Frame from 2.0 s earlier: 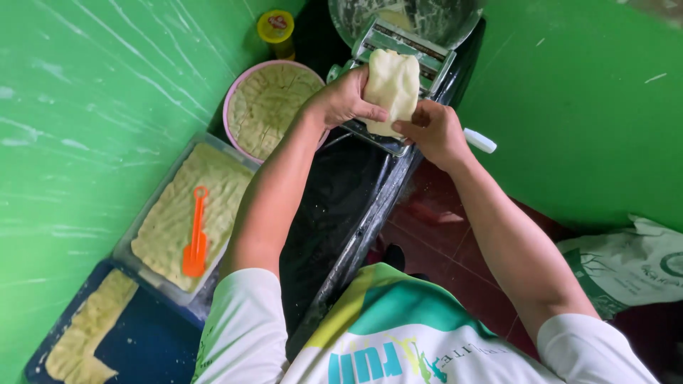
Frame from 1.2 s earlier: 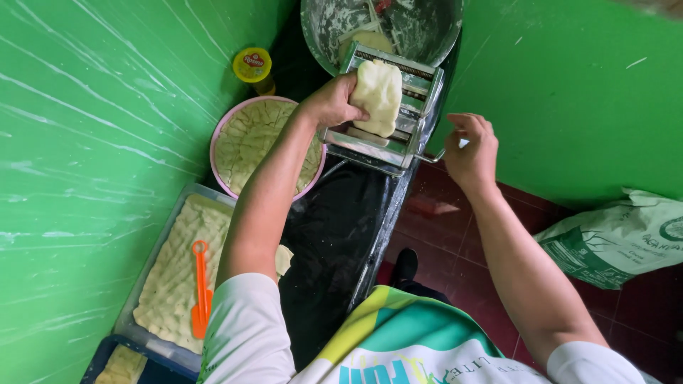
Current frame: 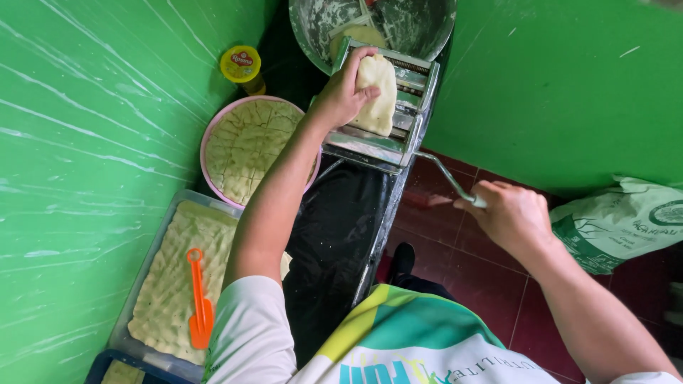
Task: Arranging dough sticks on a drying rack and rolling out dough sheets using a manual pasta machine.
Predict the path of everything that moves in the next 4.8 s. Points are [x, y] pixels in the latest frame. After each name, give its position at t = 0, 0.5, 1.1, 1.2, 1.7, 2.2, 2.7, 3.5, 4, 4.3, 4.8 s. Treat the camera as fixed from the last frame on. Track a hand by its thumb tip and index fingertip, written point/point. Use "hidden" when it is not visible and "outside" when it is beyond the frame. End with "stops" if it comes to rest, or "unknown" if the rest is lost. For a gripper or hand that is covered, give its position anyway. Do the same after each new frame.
pale dough piece: [376, 95] [368, 103] [356, 121] [356, 122] [359, 122] [353, 119] [347, 173] [341, 189] [344, 190] [346, 198] [340, 209]
pasta machine crank with white grip: [461, 192] [465, 126] [423, 192] [423, 205] [467, 168] [426, 161] [433, 204] [430, 161] [439, 201] [480, 152] [434, 161]
left hand: [379, 90]/[376, 52] [350, 173]/[341, 157] [343, 168]/[343, 162] [342, 168]/[340, 164] [338, 173]/[346, 168] [320, 182]/[328, 180] [316, 197]/[324, 191] [310, 223]/[318, 217] [310, 229]/[318, 222] [312, 241]/[319, 233] [304, 258]/[312, 247]
right hand: [462, 204]/[483, 202] [477, 117]/[485, 120] [422, 211]/[430, 213] [422, 227]/[429, 230] [471, 167]/[489, 167] [431, 168]/[439, 168] [435, 232]/[445, 225] [437, 162]/[446, 163] [442, 233]/[453, 226] [495, 158]/[504, 146] [443, 162]/[451, 162]

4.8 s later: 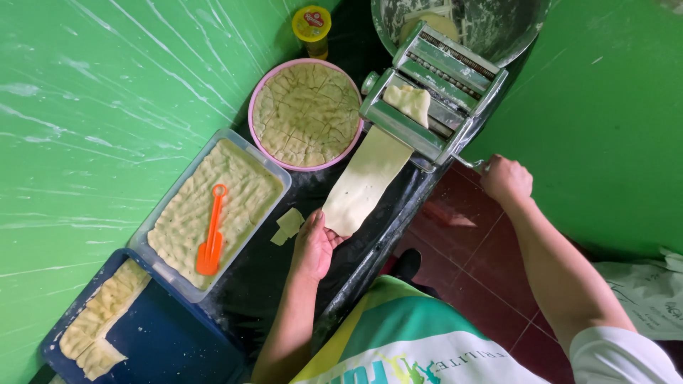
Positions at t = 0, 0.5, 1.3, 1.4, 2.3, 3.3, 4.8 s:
pale dough piece: [370, 177] [367, 179] [359, 188] [356, 186] [346, 201] [341, 210] [317, 229]
pasta machine crank with white grip: [473, 165] [461, 209] [474, 173] [467, 185] [511, 136] [538, 118] [528, 103]
left hand: [319, 212]/[330, 205] [312, 217]/[324, 210] [300, 235]/[312, 222] [296, 234]/[309, 223] [274, 260]/[288, 244] [274, 284]/[268, 280] [299, 335]/[282, 319]
right hand: [481, 170]/[489, 172] [453, 240]/[459, 237] [478, 180]/[483, 188] [460, 199]/[470, 211] [517, 134]/[531, 134] [554, 127]/[545, 126] [345, 209]/[342, 205]

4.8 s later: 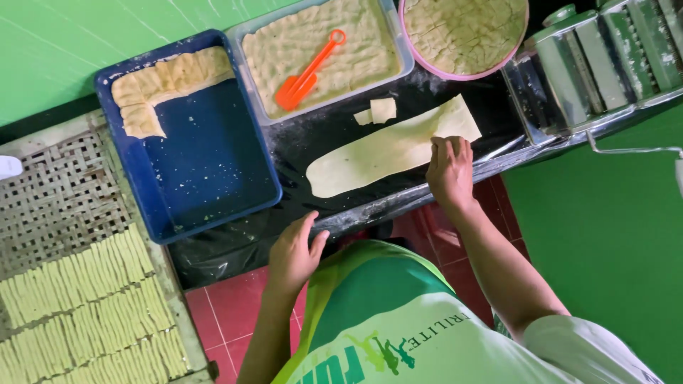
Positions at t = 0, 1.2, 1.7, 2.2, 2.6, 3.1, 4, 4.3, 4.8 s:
pale dough piece: [393, 149] [357, 168] [373, 164] [376, 170] [380, 163] [370, 165] [357, 159] [365, 158] [359, 173]
left hand: [326, 234]/[316, 212] [301, 224]/[304, 206] [335, 220]/[330, 196] [396, 136]/[418, 123] [403, 123]/[406, 131] [401, 130]/[402, 130] [351, 147]/[353, 145] [377, 174]/[374, 140] [381, 159]/[395, 139]
right hand: [435, 144]/[432, 140] [310, 228]/[300, 214] [424, 165]/[434, 158] [406, 161]/[422, 139] [413, 156]/[423, 145] [412, 162]/[418, 153] [363, 181]/[364, 171] [377, 175]/[385, 145] [381, 168]/[392, 149]

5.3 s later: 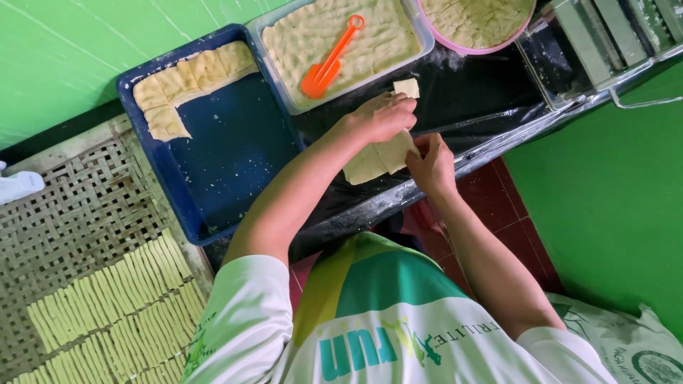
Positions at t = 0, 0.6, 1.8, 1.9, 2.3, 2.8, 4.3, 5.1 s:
pale dough piece: [381, 156] [361, 154] [351, 162] [372, 159] [497, 128] [571, 90] [583, 46] [584, 40]
pasta machine crank with white grip: [657, 101] [657, 101] [657, 101] [657, 101] [657, 101] [657, 101] [616, 125] [543, 156]
left hand: [396, 124]/[403, 128] [336, 152]/[338, 154] [342, 142]/[339, 123] [356, 130]/[344, 107] [509, 139]/[505, 122] [573, 100]/[573, 83] [588, 37]/[614, 21] [588, 35]/[631, 6]
right hand: [408, 157]/[416, 148] [348, 191]/[350, 183] [358, 169]/[367, 152] [384, 167]/[394, 147] [538, 141]/[545, 126] [600, 105]/[611, 103] outside [568, 148]/[574, 160]

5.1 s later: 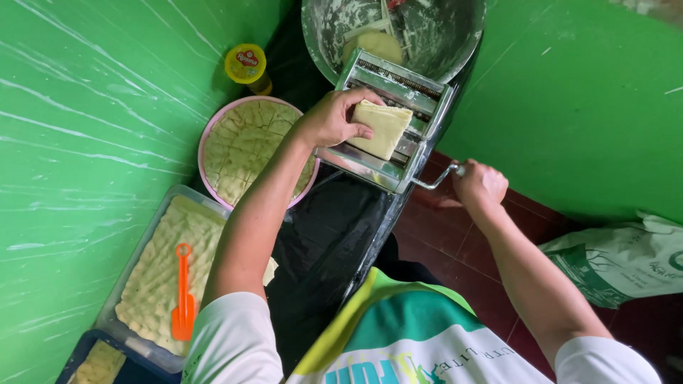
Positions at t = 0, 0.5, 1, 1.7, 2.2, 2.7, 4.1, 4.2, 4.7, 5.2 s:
pale dough piece: [381, 129] [387, 129] [392, 125] [378, 128] [375, 129] [357, 181] [349, 191] [349, 191] [347, 190] [348, 204]
pasta machine crank with white grip: [448, 172] [429, 232] [485, 192] [435, 192] [457, 203] [458, 153] [442, 165] [436, 173] [447, 199] [472, 138]
left hand: [374, 142]/[381, 110] [385, 131]/[390, 93] [362, 178]/[353, 160] [353, 167]/[351, 165] [337, 170]/[341, 170] [318, 183]/[334, 178] [305, 208]/[320, 197] [304, 208]/[320, 197] [301, 216]/[316, 204] [299, 238]/[321, 220]
right hand: [452, 173]/[465, 175] [432, 257]/[442, 259] [497, 194]/[511, 204] [438, 212]/[446, 214] [466, 223]/[477, 220] [473, 151]/[476, 156] [451, 167]/[458, 170] [440, 188]/[448, 188] [457, 226]/[465, 219] [497, 128]/[502, 142]

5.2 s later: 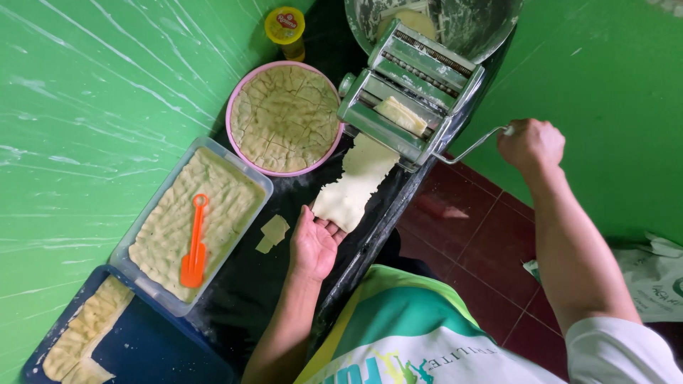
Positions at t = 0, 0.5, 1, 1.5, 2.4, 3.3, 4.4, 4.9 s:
pale dough piece: [356, 182] [352, 179] [349, 195] [345, 200] [332, 202] [345, 198] [331, 223] [314, 240]
pasta machine crank with white grip: [486, 137] [436, 188] [499, 141] [456, 164] [482, 120] [497, 124] stops
left hand: [304, 208]/[327, 195] [294, 207]/[310, 195] [287, 232]/[304, 219] [274, 243]/[295, 224] [251, 272]/[278, 243] [291, 280]/[280, 275] [285, 341]/[271, 324] [267, 353]/[256, 335]
right hand: [513, 128]/[515, 144] [437, 218]/[442, 220] [523, 143]/[533, 147] [455, 181]/[465, 183] [492, 124]/[496, 121] [384, 108]/[394, 110] [343, 168]/[342, 167] [290, 260]/[293, 257]

